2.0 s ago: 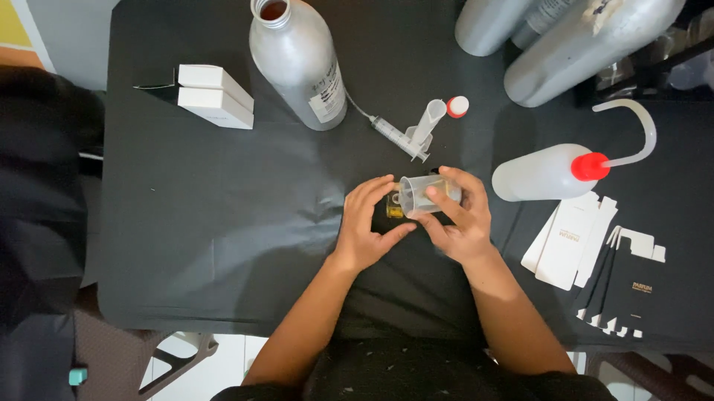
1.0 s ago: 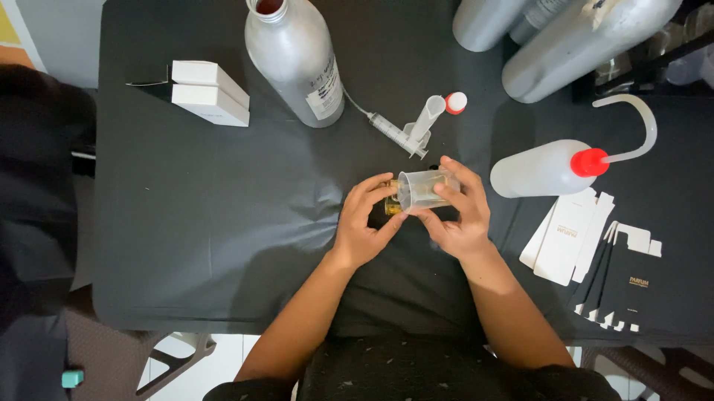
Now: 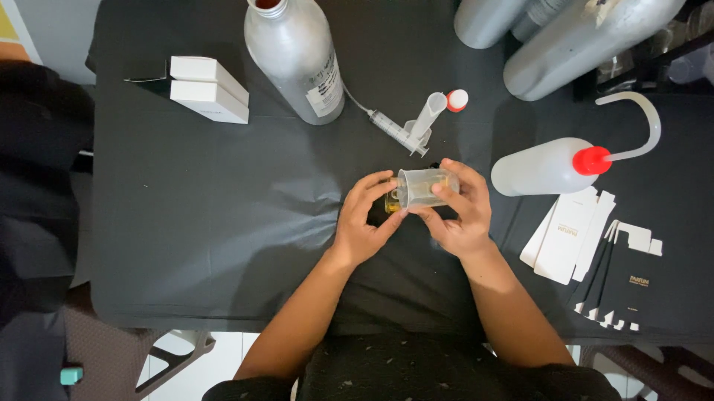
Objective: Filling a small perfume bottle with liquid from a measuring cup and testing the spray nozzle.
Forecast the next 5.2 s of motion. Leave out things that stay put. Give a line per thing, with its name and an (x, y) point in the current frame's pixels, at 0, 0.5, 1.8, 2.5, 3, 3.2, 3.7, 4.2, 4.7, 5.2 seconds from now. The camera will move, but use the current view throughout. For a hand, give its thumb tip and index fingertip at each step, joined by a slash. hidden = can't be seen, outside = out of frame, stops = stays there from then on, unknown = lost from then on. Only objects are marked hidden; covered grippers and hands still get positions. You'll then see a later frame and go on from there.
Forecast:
right hand: (413, 204)/(434, 186) (414, 204)/(435, 186) (416, 203)/(435, 185) (415, 205)/(434, 187) (415, 204)/(433, 186) (414, 204)/(434, 186) (417, 203)/(436, 183) (414, 205)/(451, 179) (414, 204)/(443, 182) (412, 205)/(441, 185)

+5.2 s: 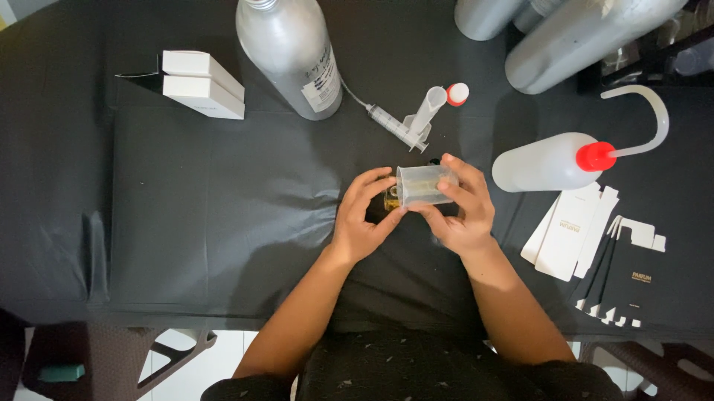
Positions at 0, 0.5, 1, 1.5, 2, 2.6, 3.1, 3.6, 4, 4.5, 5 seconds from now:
clear plastic measuring cup: (426, 185) (426, 185) (426, 185) (426, 186) (426, 185) (427, 185) (426, 186) (425, 185) (426, 185) (429, 182) (449, 176)
right hand: (411, 202)/(440, 182) (413, 201)/(440, 183) (411, 200)/(440, 183) (412, 202)/(439, 184) (412, 202)/(439, 184) (413, 202)/(439, 184) (413, 201)/(439, 185) (411, 202)/(437, 184) (411, 202)/(440, 184) (417, 200)/(450, 176) (435, 193)/(476, 163)

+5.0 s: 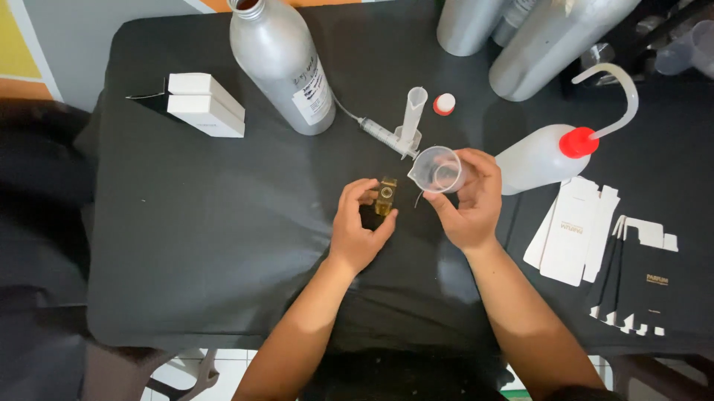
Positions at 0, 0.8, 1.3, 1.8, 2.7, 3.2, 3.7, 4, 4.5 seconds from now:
clear plastic measuring cup: (437, 172) (463, 164) (461, 170) (454, 167) (454, 168) (458, 169) (463, 158) (455, 140) (438, 152)
left hand: (394, 212)/(375, 183) (363, 205)/(324, 183) (398, 219)/(382, 187) (390, 203)/(382, 184) (390, 202)/(383, 181) (388, 202)/(383, 182) stops
right hand: (425, 189)/(463, 157) (442, 178)/(476, 153) (437, 187)/(470, 163) (432, 182)/(463, 157) (431, 182)/(465, 158) (437, 184)/(471, 158) (435, 170)/(470, 148) (435, 156)/(472, 129) (415, 173)/(450, 138)

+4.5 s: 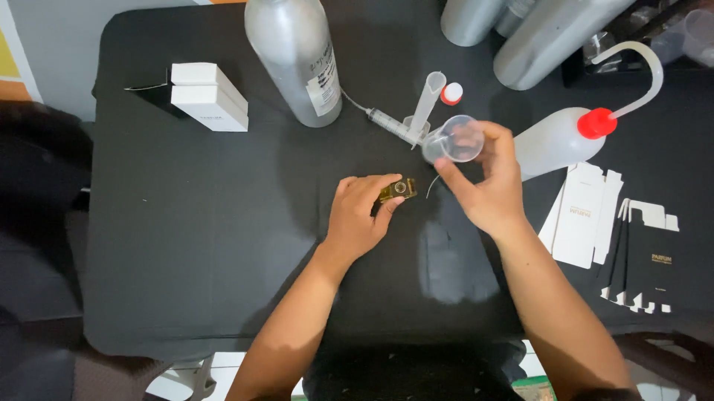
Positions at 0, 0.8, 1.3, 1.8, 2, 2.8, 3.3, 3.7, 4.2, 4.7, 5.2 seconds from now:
clear plastic measuring cup: (455, 140) (375, 151) stops
small glass perfume bottle: (398, 190) (402, 207) (401, 206) (402, 203) (401, 203) (403, 199) (402, 201) (393, 203) (401, 203) stops
black spray nozzle with dip tube: (459, 162) (459, 162) (459, 162) (453, 166) (462, 179) (460, 189) (437, 193) (407, 196) stops
left hand: (402, 198)/(400, 178) (407, 217)/(407, 194) (405, 216)/(404, 193) (408, 211)/(405, 195) (407, 213)/(405, 192) (412, 213)/(403, 190) (412, 212)/(406, 192) (410, 211)/(407, 188) (407, 211)/(406, 192) (404, 212)/(402, 196) (401, 218)/(389, 197)
right hand: (434, 161)/(470, 125) (381, 173)/(379, 131) (435, 160)/(434, 134) (452, 174)/(444, 156) (454, 182)/(448, 169) (458, 189)/(457, 189) (452, 182)/(434, 187) (414, 195)/(403, 190) (409, 210)/(409, 183) (404, 205)/(402, 189) (405, 207)/(401, 191)

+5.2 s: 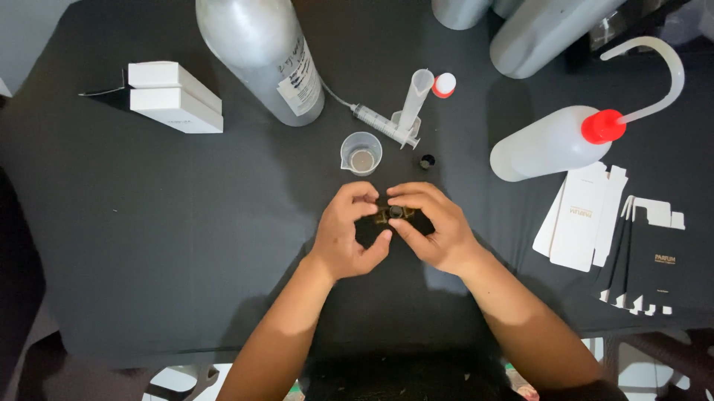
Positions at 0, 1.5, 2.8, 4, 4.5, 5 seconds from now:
left hand: (391, 230)/(377, 210) (390, 217)/(405, 200) (391, 218)/(404, 205) (395, 222)/(397, 204) (401, 220)/(396, 206) (405, 215)/(394, 203)

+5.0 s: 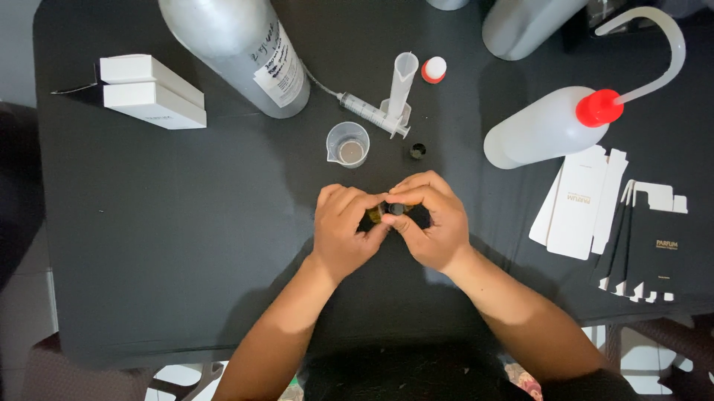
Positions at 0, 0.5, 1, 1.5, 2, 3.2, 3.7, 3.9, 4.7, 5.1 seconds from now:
small glass perfume bottle: (388, 211) (387, 206) (388, 206) (384, 199) (378, 213) (393, 219) (391, 220) (390, 223) (420, 220) (426, 208)
black spray nozzle with dip tube: (395, 208) (394, 207) (392, 203) (385, 191) (373, 206) (404, 201) (401, 200) (395, 199) (411, 189) (417, 176)
left hand: (396, 211)/(385, 198) (396, 205)/(387, 194) (391, 211)/(384, 195) (385, 201)/(375, 184) (374, 204)/(378, 195) (390, 215)/(384, 196) (387, 213)/(381, 195) (384, 215)/(379, 195) (387, 217)/(362, 201) (393, 217)/(385, 194)
right hand: (384, 212)/(389, 199) (382, 211)/(387, 195) (387, 213)/(385, 191) (390, 208)/(384, 180) (382, 222)/(374, 197) (413, 195)/(398, 189) (409, 204)/(395, 186) (399, 236)/(389, 177) (414, 224)/(411, 169) (446, 184)/(408, 152)

